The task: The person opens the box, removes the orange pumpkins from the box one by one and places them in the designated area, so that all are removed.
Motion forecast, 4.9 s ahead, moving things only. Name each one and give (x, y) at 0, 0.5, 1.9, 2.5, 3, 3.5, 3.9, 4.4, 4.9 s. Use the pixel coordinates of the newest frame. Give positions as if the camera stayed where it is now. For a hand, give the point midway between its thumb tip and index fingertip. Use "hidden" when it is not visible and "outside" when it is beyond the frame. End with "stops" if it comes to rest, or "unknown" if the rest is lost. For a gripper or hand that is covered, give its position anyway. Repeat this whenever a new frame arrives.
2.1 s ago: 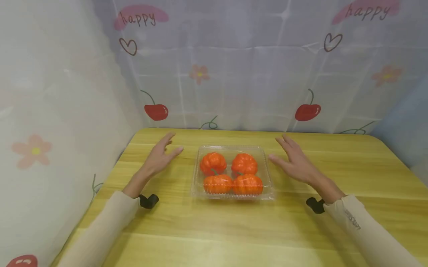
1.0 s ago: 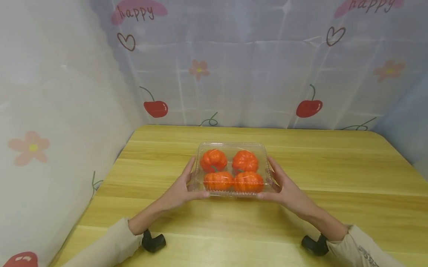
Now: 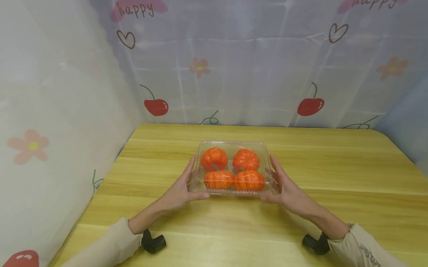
right hand: (266, 174) (266, 173) (267, 170) (269, 170) (266, 172) (264, 166) (258, 159) (244, 167) (243, 174)

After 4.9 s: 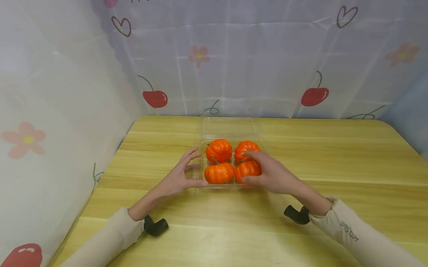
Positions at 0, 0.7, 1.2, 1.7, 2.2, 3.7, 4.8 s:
small orange pumpkin: (249, 172) (249, 172) (250, 171) (250, 170) (255, 164) (276, 163) (292, 152)
right hand: (244, 168) (245, 171) (247, 167) (249, 167) (255, 163) (275, 156) (293, 146)

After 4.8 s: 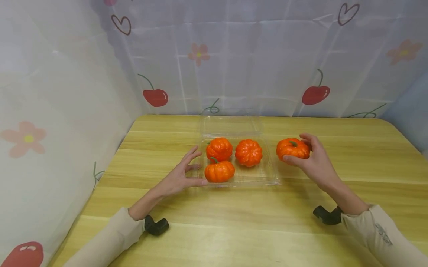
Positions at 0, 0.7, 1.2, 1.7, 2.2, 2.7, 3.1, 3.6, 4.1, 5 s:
right hand: (294, 144) (292, 152) (291, 154) (292, 153) (292, 151) (271, 156) (247, 162) (227, 163) (223, 167) (223, 169)

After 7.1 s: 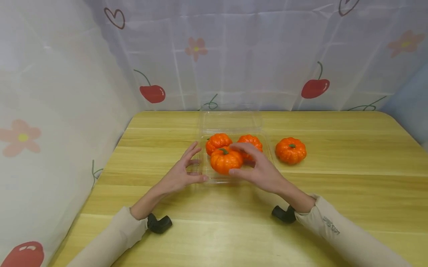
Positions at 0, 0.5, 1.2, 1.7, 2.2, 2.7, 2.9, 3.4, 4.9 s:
small orange pumpkin: (226, 161) (238, 160) (243, 160) (254, 161) (263, 157) (279, 153) (286, 153) (305, 151) (323, 152)
right hand: (230, 159) (242, 158) (248, 160) (259, 160) (268, 157) (283, 153) (288, 153) (308, 150) (326, 150)

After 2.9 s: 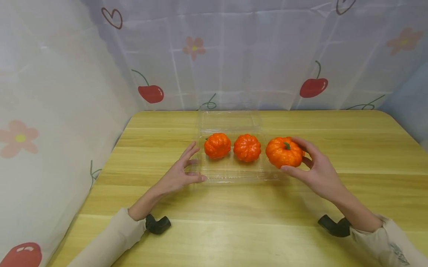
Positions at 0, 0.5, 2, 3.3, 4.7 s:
small orange pumpkin: (284, 153) (303, 150) (321, 151) stops
right hand: (286, 153) (306, 150) (325, 149) (322, 149) (215, 135)

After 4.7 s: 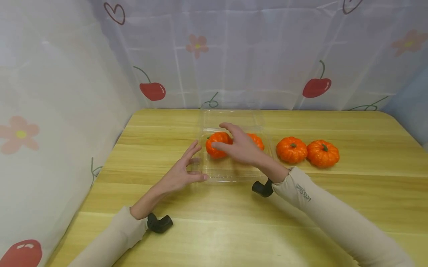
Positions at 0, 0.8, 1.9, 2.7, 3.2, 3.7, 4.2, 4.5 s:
small orange pumpkin: (219, 145) (214, 155) (215, 158) (216, 155) (219, 157) (231, 158) (250, 155) (263, 157)
right hand: (217, 134) (214, 150) (213, 156) (214, 152) (218, 155) (231, 156) (251, 152) (264, 155)

